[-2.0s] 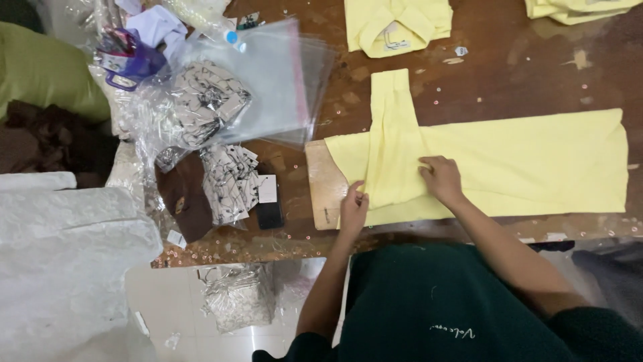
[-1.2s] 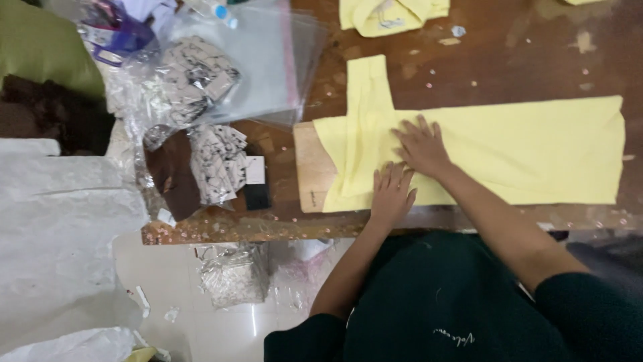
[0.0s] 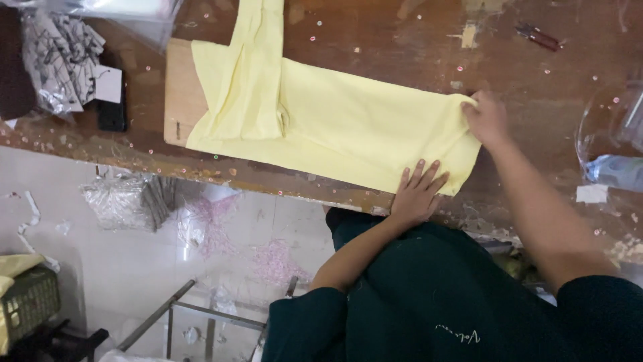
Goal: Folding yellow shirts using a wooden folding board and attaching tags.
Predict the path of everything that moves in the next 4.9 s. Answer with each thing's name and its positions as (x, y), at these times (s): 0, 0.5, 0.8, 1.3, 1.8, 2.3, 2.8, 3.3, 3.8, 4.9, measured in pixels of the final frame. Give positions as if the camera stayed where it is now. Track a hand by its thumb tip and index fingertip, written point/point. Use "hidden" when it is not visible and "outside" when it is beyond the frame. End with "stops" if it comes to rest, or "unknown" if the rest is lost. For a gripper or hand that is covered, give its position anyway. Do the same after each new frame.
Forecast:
yellow long-sleeved shirt: (337, 126) (304, 116) (305, 115) (307, 117) (302, 112) (259, 104) (227, 100) (212, 99) (205, 80) (284, 101)
wooden folding board: (183, 93) (183, 93) (183, 93) (183, 93) (183, 93) (183, 93) (183, 93) (174, 90) (218, 94) (322, 164)
left hand: (439, 195)/(448, 171) (366, 179)/(376, 173) (398, 188)/(376, 170) (406, 174)/(409, 142) (402, 178)/(399, 147) (276, 139)/(307, 127) (183, 146)/(198, 138) (180, 143)/(183, 149) (187, 154)/(180, 151) (263, 153)/(260, 150)
right hand: (460, 104)/(470, 100) (382, 86)/(387, 79) (377, 97)/(376, 88) (409, 138)/(401, 123) (405, 145)/(396, 135) (282, 104)/(292, 96) (161, 96)/(172, 88) (192, 59)/(216, 44) (234, 50)/(228, 31) (348, 104)/(355, 96)

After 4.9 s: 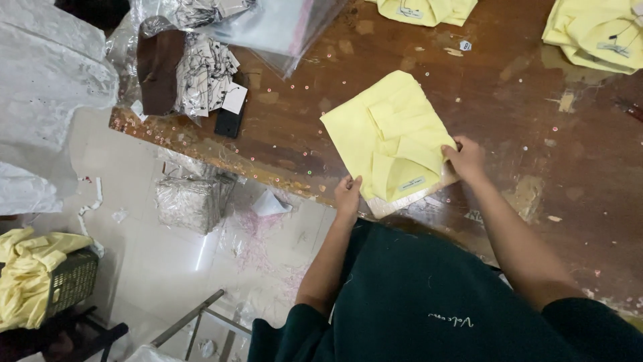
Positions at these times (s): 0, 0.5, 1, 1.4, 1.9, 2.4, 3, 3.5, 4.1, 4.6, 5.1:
yellow long-sleeved shirt: (390, 136) (387, 133) (383, 131) (382, 131) (380, 133) (387, 132) (394, 133) (391, 133) (390, 139) (392, 144) (399, 146)
wooden folding board: (412, 197) (437, 174) (437, 174) (437, 174) (443, 174) (434, 187) (511, 233) (541, 185) stops
left hand: (360, 178)/(353, 175) (372, 167)/(359, 152) (413, 187)/(409, 157) (415, 188)/(410, 157) (400, 160)/(400, 150) (392, 142)/(395, 123) (400, 145)/(398, 128) (372, 176)/(358, 167) (370, 189)/(374, 195) (375, 193)/(372, 206) (364, 189)/(361, 201)
right hand: (444, 148)/(449, 141) (438, 107)/(441, 104) (395, 74)/(404, 62) (392, 61)/(392, 46) (433, 184)/(436, 182) (422, 195)/(424, 206) (557, 262)/(555, 270) (531, 195)/(536, 190) (449, 139)/(451, 141) (450, 147)/(452, 147) (449, 170)/(452, 171)

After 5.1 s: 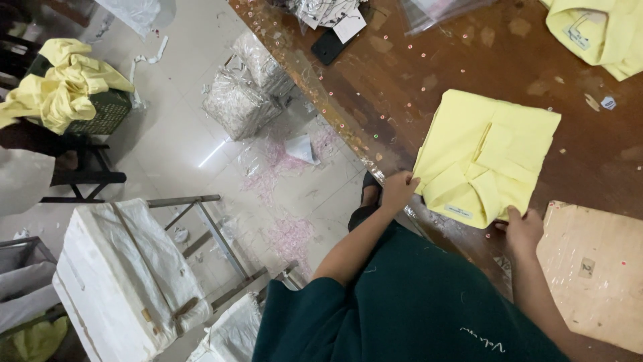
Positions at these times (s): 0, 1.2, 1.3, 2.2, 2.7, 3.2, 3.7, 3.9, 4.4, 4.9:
yellow long-sleeved shirt: (485, 156) (484, 149) (484, 150) (478, 102) (451, 63) (451, 72) (451, 66) (453, 56) (456, 66) (453, 59)
white paper hang tag: (349, 26) (349, 26) (349, 26) (349, 26) (349, 26) (356, 17) (386, 63) (399, 83) (434, 139) (438, 166)
left hand: (418, 178)/(409, 187) (415, 175)/(411, 176) (416, 175)/(411, 176) (404, 125)/(398, 128) (386, 86)/(380, 88) (353, 10)/outside (378, 59)/(380, 36) (403, 112)/(413, 99) (433, 134)/(435, 130) (414, 137)/(418, 138)
right hand: (514, 206)/(514, 208) (512, 201)/(512, 208) (511, 201)/(511, 208) (488, 159)/(491, 169) (464, 127)/(469, 137) (465, 130)/(470, 140) (460, 125)/(468, 131) (460, 123)/(471, 116) (451, 140)/(444, 147) (488, 148)/(482, 155)

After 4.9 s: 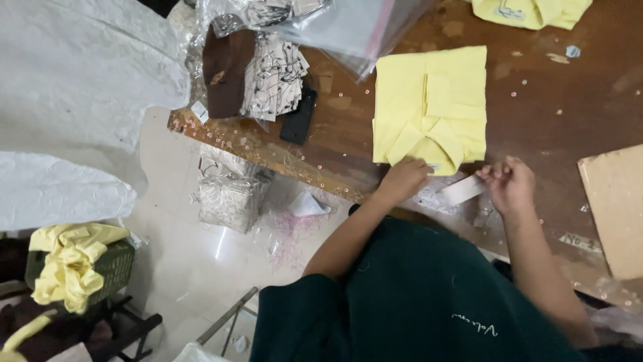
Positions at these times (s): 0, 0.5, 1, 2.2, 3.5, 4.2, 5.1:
white paper hang tag: (462, 190) (479, 182) (473, 183) hidden (424, 197) stops
left hand: (430, 182)/(433, 180) (423, 165)/(423, 163) (424, 159)/(427, 166) (423, 166)/(424, 164) (426, 164)/(433, 145) (428, 169)/(436, 147) (434, 167)/(440, 148)
right hand: (506, 160)/(506, 171) (435, 180)/(436, 176) (423, 177)/(423, 176) (425, 181)/(423, 171) (431, 183)/(432, 183) (439, 169)/(438, 168) (437, 168)/(436, 166)

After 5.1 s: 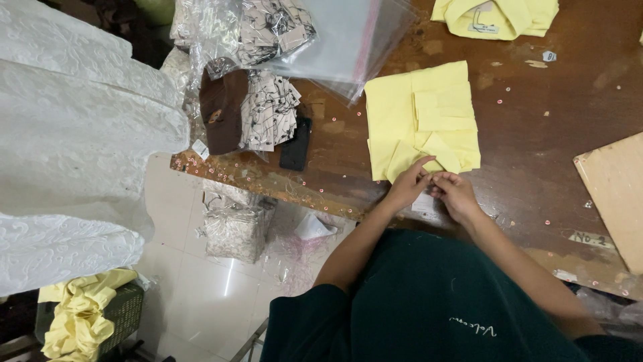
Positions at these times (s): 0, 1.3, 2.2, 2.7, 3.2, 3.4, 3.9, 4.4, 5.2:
yellow long-sleeved shirt: (422, 121) (422, 119) (423, 119) (422, 117) (422, 118) (422, 123) (596, 171) outside outside
white paper hang tag: (424, 204) (423, 201) (434, 173) hidden hidden hidden hidden hidden hidden
left hand: (431, 178)/(435, 158) (433, 173)/(438, 164) (408, 168)/(411, 153) (413, 169)/(416, 152) (393, 151)/(367, 145) (411, 152)/(389, 149) (581, 184)/(552, 160) outside outside
right hand: (435, 178)/(434, 176) (426, 196)/(431, 201) (447, 178)/(450, 178) (417, 160)/(413, 156) (466, 122)/(481, 123) (461, 125)/(471, 129) outside outside outside

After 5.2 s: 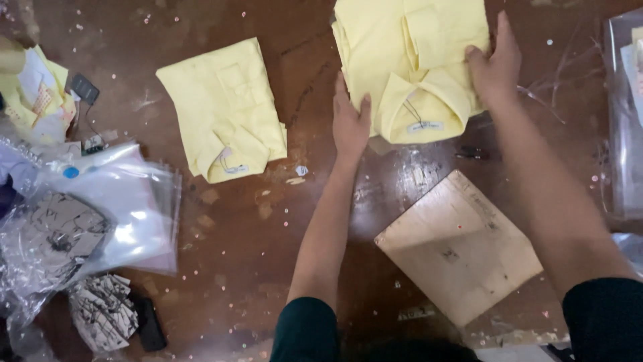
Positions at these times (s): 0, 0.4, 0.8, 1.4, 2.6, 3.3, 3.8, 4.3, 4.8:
yellow long-sleeved shirt: (417, 60) (417, 77) stops
left hand: (368, 99)/(343, 79) (383, 242)/(376, 216) (379, 314)/(378, 288) (353, 355)/(358, 329) outside outside outside outside outside
right hand: (472, 53)/(501, 16) (394, 234)/(406, 206) (393, 309)/(402, 283) (360, 335)/(373, 317) outside outside outside outside outside

